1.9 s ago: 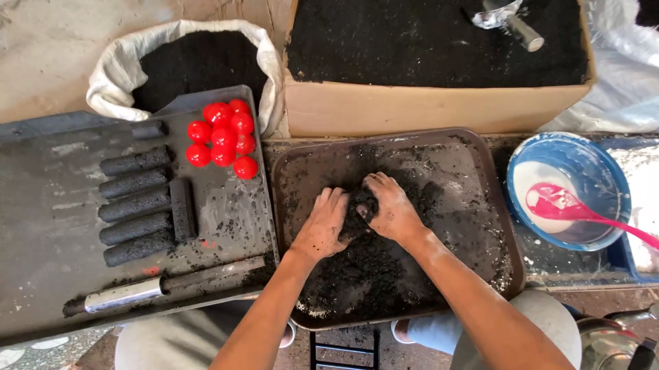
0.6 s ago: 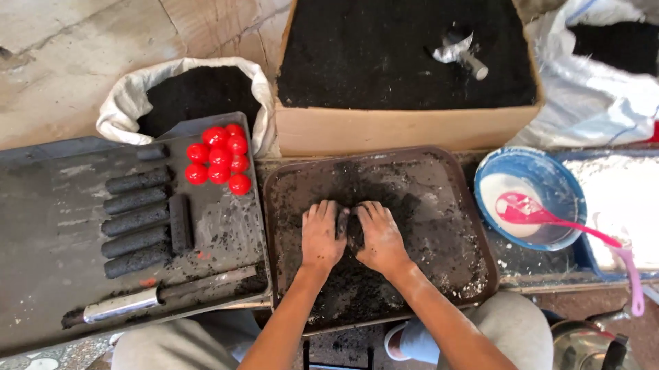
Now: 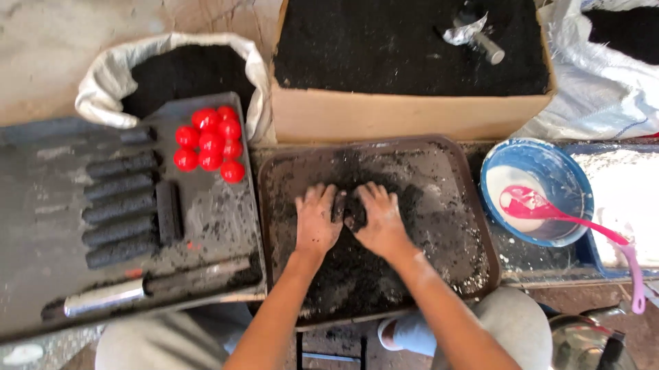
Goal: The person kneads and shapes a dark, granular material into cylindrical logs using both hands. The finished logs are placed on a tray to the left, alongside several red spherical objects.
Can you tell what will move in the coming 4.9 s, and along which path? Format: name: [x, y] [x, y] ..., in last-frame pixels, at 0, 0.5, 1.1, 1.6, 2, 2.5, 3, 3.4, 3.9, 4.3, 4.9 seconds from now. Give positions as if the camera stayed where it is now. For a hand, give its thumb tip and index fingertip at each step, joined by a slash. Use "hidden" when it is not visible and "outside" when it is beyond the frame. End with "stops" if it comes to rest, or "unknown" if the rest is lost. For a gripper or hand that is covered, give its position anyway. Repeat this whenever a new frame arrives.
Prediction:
black charcoal mixture: [350, 221] [356, 216] [351, 205] [351, 238] [351, 230] [354, 223] [359, 221] [361, 224] [367, 220] [355, 218] [358, 220]
left hand: [342, 200]/[333, 190] [321, 183]/[296, 167] [340, 189]/[333, 169] [351, 293]/[344, 203] [341, 256]/[347, 195] [344, 229]/[347, 203] [342, 229]/[342, 197] [343, 230]/[342, 195] [341, 237]/[345, 194] stops
right hand: [351, 225]/[360, 195] [386, 180]/[386, 164] [346, 181]/[345, 174] [356, 286]/[348, 198] [347, 241]/[355, 208] [357, 200]/[360, 188] [377, 317]/[377, 239] [373, 307]/[352, 284] [365, 310]/[348, 282] [373, 225]/[369, 221] [369, 229]/[370, 205]

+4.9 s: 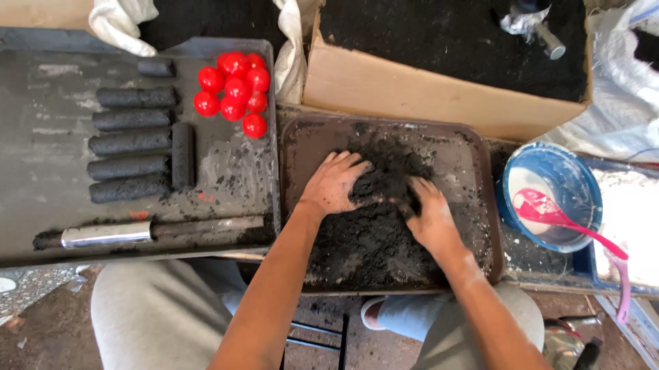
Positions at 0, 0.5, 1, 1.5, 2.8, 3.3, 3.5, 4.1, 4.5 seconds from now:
black charcoal mixture: [383, 193] [381, 192] [388, 193] [388, 191] [393, 192] [395, 185] [395, 186] [376, 186] [371, 184]
left hand: [363, 206]/[368, 166] [358, 207]/[368, 161] [354, 185]/[361, 155] [361, 181]/[362, 158] [364, 168]/[366, 162] [375, 166]/[375, 147] [372, 171]/[365, 135] [372, 185]/[372, 154] [373, 170]/[363, 176]
right hand: [395, 203]/[399, 180] [390, 203]/[393, 179] [346, 292]/[302, 278] [393, 277]/[376, 239] [345, 278]/[334, 238] [361, 256]/[338, 217] [391, 247]/[429, 186] [382, 196]/[387, 163] [378, 199]/[379, 160]

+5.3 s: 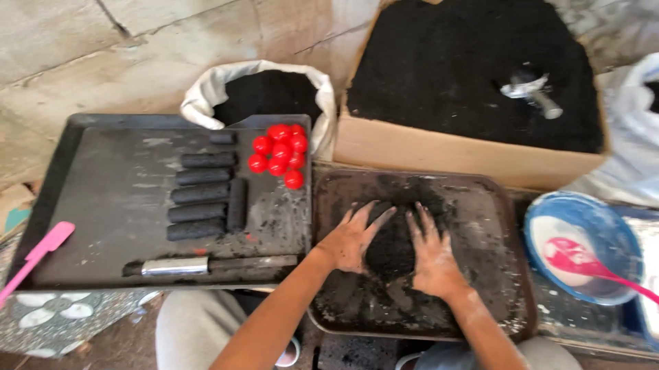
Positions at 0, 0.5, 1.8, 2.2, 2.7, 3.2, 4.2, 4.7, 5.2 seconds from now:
black charcoal mixture: [390, 245] [392, 240] [401, 228] [390, 227] [396, 226] [408, 243] [382, 231] [406, 221] [392, 227]
left hand: [365, 280]/[389, 212] [373, 254]/[385, 219] [403, 226]/[377, 188] [388, 215]/[385, 203] [394, 207]/[390, 207] [402, 208]/[405, 186] [383, 209]/[388, 198] [375, 201]/[373, 181] [393, 215]/[396, 195]
right hand: [392, 285]/[408, 215] [411, 256]/[397, 216] [403, 237]/[426, 194] [401, 202]/[393, 204] [404, 203]/[399, 213] [385, 279]/[440, 229] [376, 246]/[392, 209] [443, 212]/[444, 193] [396, 199]/[394, 188]

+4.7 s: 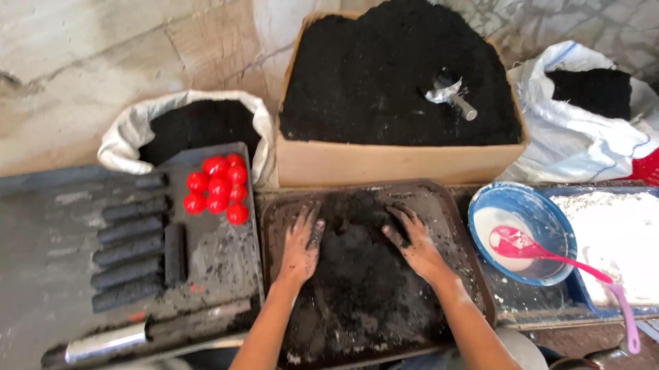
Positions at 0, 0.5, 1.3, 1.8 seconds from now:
black charcoal mixture: [355, 242] [344, 250] [345, 242] [347, 254]
left hand: [322, 226]/[317, 204] [343, 236]/[346, 213] [338, 225]/[339, 231] [344, 241]/[329, 221]
right hand: [386, 229]/[386, 208] [339, 224]/[339, 209] [347, 215]/[354, 235] [346, 231]/[371, 205]

